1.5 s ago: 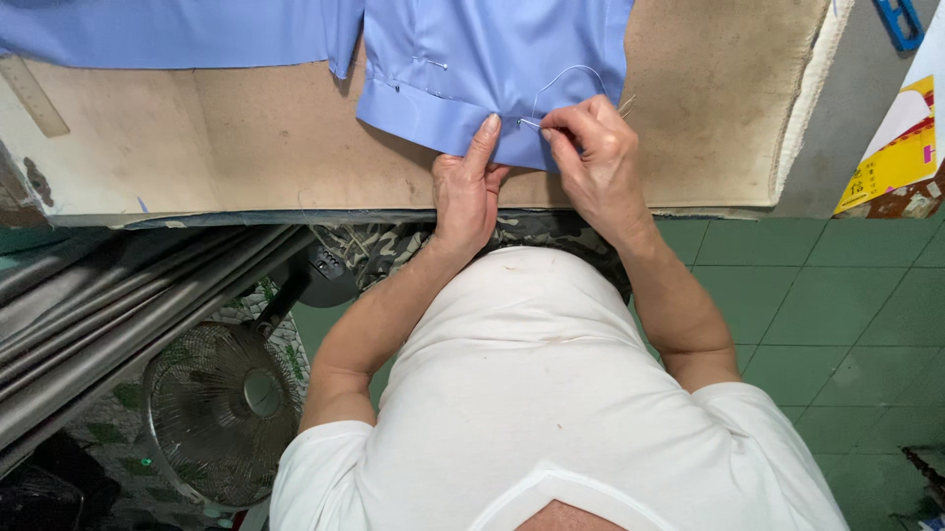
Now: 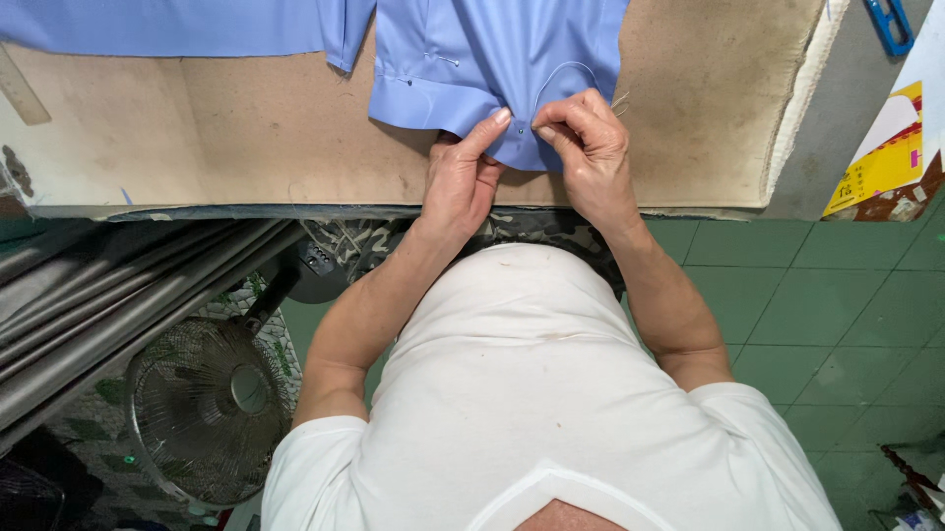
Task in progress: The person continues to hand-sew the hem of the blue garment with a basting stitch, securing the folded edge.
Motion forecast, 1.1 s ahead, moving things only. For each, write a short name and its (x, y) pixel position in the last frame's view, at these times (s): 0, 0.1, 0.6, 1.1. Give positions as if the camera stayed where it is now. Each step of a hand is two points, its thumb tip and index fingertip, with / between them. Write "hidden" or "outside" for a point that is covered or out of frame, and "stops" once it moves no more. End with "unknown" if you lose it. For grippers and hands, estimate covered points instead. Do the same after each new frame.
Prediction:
right hand: (543, 130)/(535, 132) (544, 130)/(536, 132) (544, 132)/(537, 133) (555, 134)/(556, 129)

